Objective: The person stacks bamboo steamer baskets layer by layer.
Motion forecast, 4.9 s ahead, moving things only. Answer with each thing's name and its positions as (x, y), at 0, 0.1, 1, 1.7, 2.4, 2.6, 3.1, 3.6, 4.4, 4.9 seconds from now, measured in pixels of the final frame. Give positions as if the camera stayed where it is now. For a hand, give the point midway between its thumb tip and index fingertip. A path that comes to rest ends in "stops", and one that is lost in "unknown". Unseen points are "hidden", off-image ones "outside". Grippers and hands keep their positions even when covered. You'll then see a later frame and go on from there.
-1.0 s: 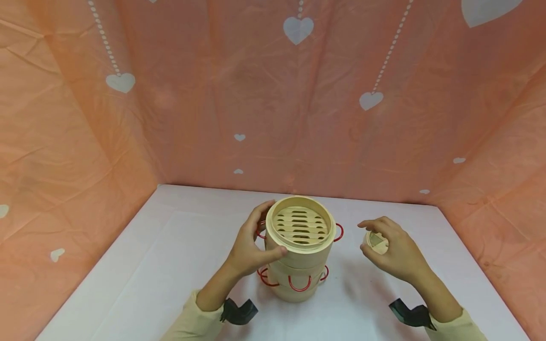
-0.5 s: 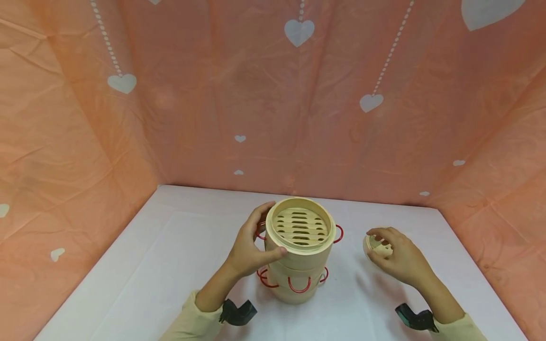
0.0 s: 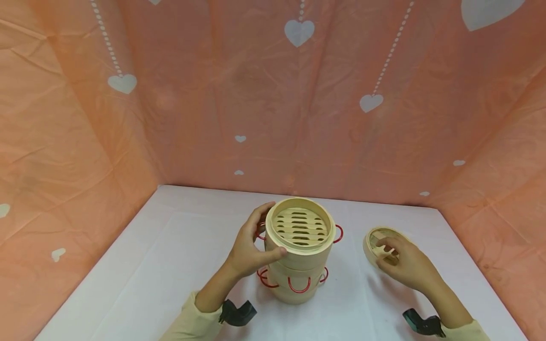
round bamboo steamer lid: (387, 247) (387, 247) (387, 247) (389, 248) (390, 247) (390, 247) (392, 247) (392, 242) (389, 233) (386, 220)
right hand: (374, 254) (375, 256) (376, 263) (376, 264) (378, 263) (378, 263) (382, 260) (383, 256) (386, 247) (385, 238)

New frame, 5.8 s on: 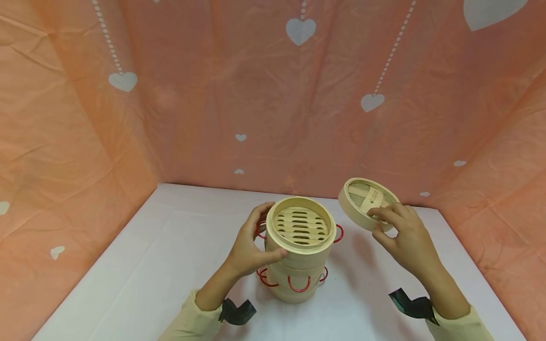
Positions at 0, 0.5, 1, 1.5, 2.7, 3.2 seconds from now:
round bamboo steamer lid: (369, 204) (358, 196) (342, 193) (325, 198) (303, 215) (303, 216)
right hand: (372, 223) (363, 216) (348, 215) (332, 225) (312, 242) (312, 243)

